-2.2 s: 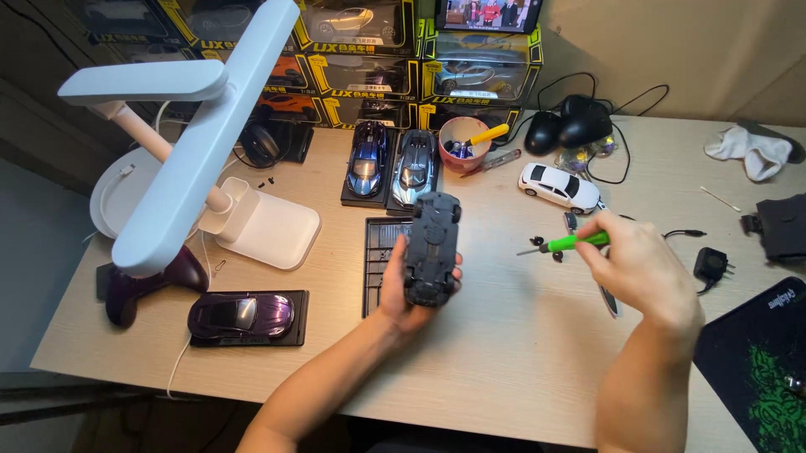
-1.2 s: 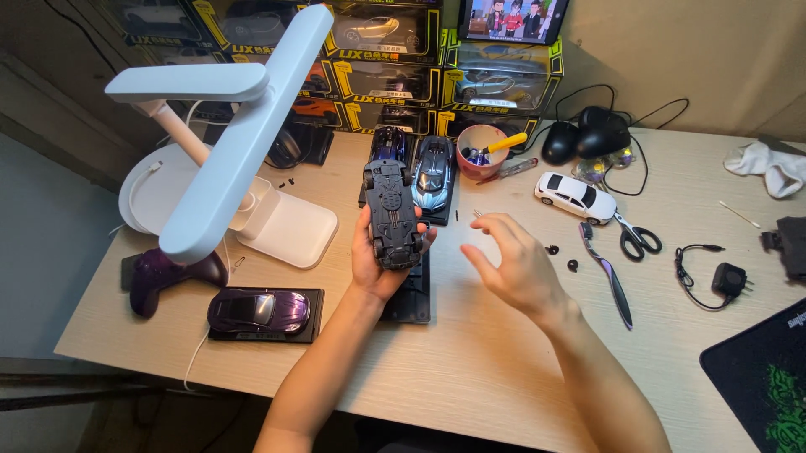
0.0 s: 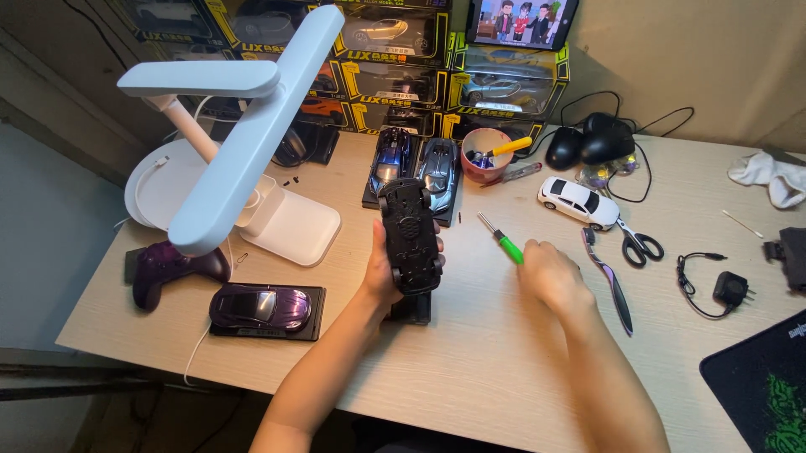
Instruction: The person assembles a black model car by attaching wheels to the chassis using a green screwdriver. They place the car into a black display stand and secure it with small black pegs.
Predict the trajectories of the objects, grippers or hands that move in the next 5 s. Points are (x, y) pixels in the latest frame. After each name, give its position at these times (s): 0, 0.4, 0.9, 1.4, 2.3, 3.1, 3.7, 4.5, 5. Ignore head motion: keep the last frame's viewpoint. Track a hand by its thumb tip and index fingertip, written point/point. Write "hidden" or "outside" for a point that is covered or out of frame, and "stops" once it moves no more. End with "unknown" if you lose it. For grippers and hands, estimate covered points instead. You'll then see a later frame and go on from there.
black model car: (411, 235) (428, 237) (433, 241) (433, 244) (426, 224) (448, 249) (491, 286) (570, 376) (523, 291)
green screwdriver: (505, 243) (538, 217) (505, 228) (496, 229) (523, 220) (502, 220) (495, 229) stops
left hand: (372, 223)/(437, 227) (406, 223)/(430, 212) (417, 226)/(435, 211) (412, 230)/(436, 214) (406, 216)/(418, 198) (422, 226)/(454, 236) (467, 266)/(464, 269) (474, 269)/(469, 257) (468, 264)/(476, 252)
right hand: (524, 270)/(535, 262) (585, 229)/(581, 219) (539, 235)/(537, 228) (541, 237)/(540, 229) (546, 224)/(548, 219) (509, 250)/(511, 242) (491, 314)/(495, 265) (573, 408)/(567, 362) (529, 313)/(521, 263)

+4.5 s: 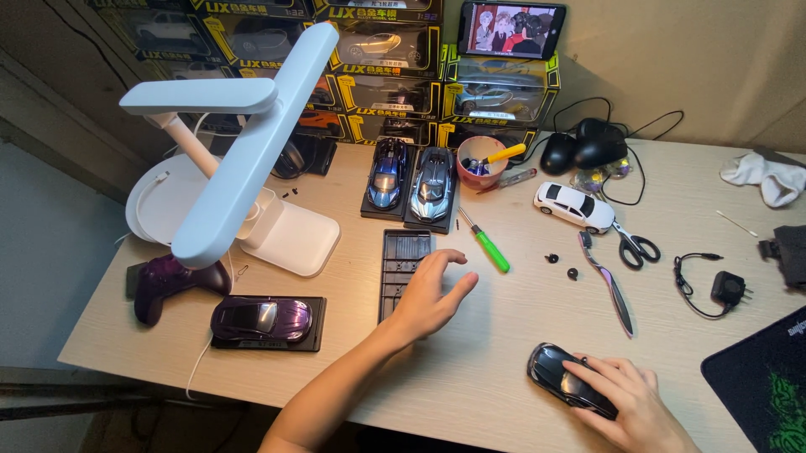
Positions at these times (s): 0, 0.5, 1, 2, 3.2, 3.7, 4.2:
black model car: (570, 380) (520, 295) (483, 266) (484, 252) (544, 225) (454, 234) (451, 235)
black display stand: (402, 271) (402, 271) (402, 271) (402, 271) (422, 242) (426, 263) (422, 259)
left hand: (471, 276)/(466, 263) (465, 270)/(473, 259) (461, 272)/(453, 234) (414, 244)/(443, 236) (397, 232)/(437, 218) (427, 252)/(422, 225) (423, 252)/(412, 216)
right hand: (576, 412)/(568, 366) (527, 317)/(517, 268) (487, 293)/(480, 219) (493, 274)/(489, 227) (540, 248)/(599, 215) (454, 251)/(485, 224) (457, 258)/(472, 223)

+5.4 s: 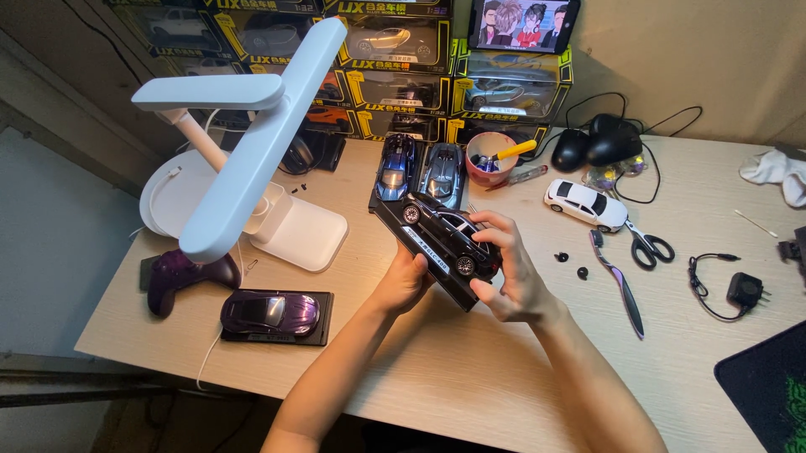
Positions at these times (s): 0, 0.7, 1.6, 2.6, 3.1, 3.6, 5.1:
black model car: (451, 235) (456, 239) (462, 248) (504, 222) (509, 218) (499, 221) hidden
black display stand: (426, 254) (433, 258) (446, 263) (484, 229) (486, 224) (479, 225) (447, 265)
left hand: (428, 253)/(420, 209) (441, 262)/(419, 208) (441, 238)/(455, 234) unknown
right hand: (470, 280)/(474, 238) (477, 272)/(473, 222) (469, 255)/(457, 234) (508, 224)/(499, 212) (514, 220)/(501, 206) (507, 227)/(495, 213) (579, 254)/(571, 243)

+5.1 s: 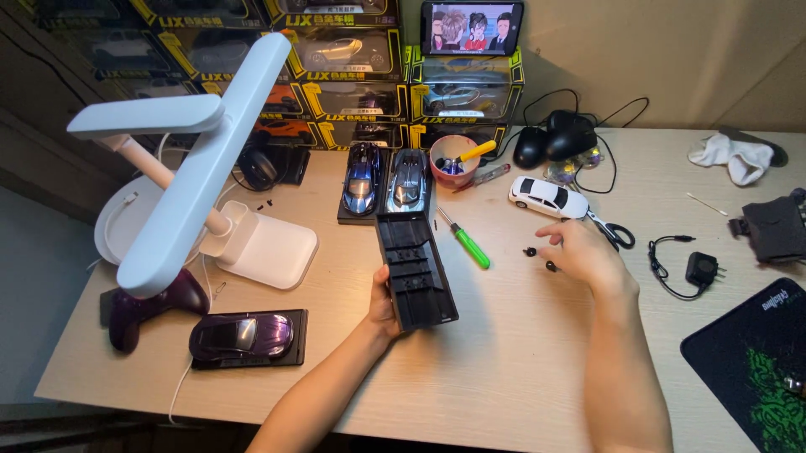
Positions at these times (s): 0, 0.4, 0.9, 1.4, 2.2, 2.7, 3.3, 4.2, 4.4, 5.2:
small black peg: (529, 252) (527, 253) (525, 216) (537, 208) (468, 237) (447, 254) (451, 246) (457, 239) (462, 237) hidden
right hand: (545, 248)/(537, 238) (532, 256)/(524, 246) (531, 222)/(530, 216) (533, 215)/(544, 206) (465, 243)/(473, 223) (445, 254)/(455, 243) (459, 247)/(461, 240) (463, 241)/(467, 235) (475, 231)/(470, 230) (515, 413)/(516, 411)

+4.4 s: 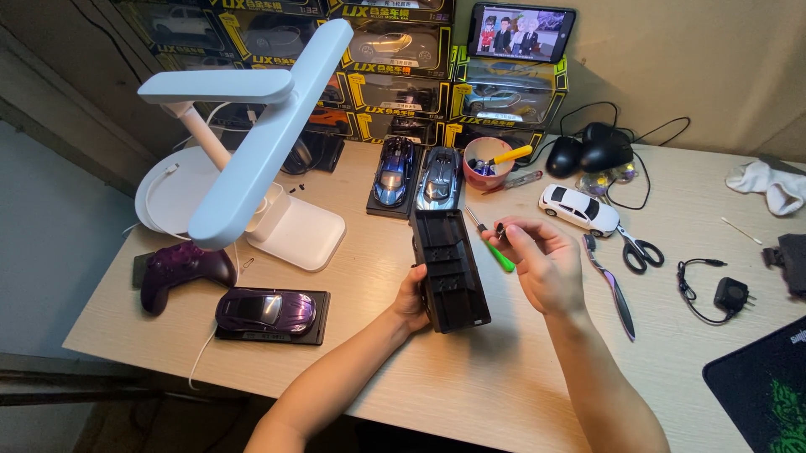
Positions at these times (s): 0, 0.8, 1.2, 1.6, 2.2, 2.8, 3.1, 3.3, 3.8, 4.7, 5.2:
small black peg: (500, 232) hidden hidden hidden (462, 259) (456, 261) (455, 264) (457, 264) (445, 277) stops
left hand: (428, 257)/(449, 263) (426, 255)/(452, 258) (427, 255)/(454, 258) (427, 260)/(459, 258) (429, 253)/(448, 264) (428, 257)/(457, 258) (431, 257)/(462, 256) (433, 256)/(465, 258) (424, 263)/(454, 271) stops
right hand: (510, 229)/(505, 227) (576, 387)/(575, 386) (619, 305)/(640, 303) (690, 392)/(710, 389) (480, 260)/(467, 256) (467, 259)/(458, 253) (465, 264)/(456, 256) (467, 264)/(459, 256) (455, 273)/(448, 269) (456, 281)/(450, 280) (454, 280)/(449, 278)

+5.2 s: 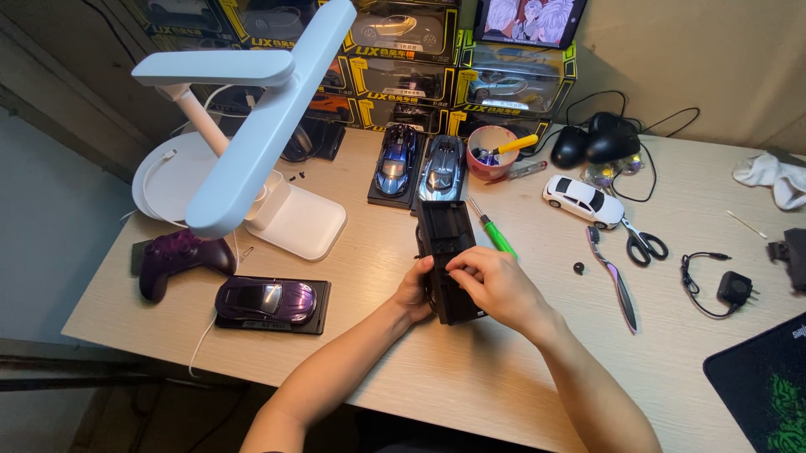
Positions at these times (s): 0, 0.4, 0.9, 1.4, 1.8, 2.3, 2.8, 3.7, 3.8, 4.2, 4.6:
small black peg: (578, 268) (578, 268) (578, 268) (574, 254) (571, 244) (557, 254) (536, 262) (515, 274) stops
right hand: (456, 272)/(451, 270) (460, 265)/(453, 260) (589, 270)/(581, 255) (572, 268)/(570, 263) (576, 245)/(572, 244) (558, 245)/(550, 247) (533, 253)/(533, 256) (568, 266)/(567, 277) (557, 261)/(554, 270) (521, 268)/(524, 278) (518, 268)/(521, 273)

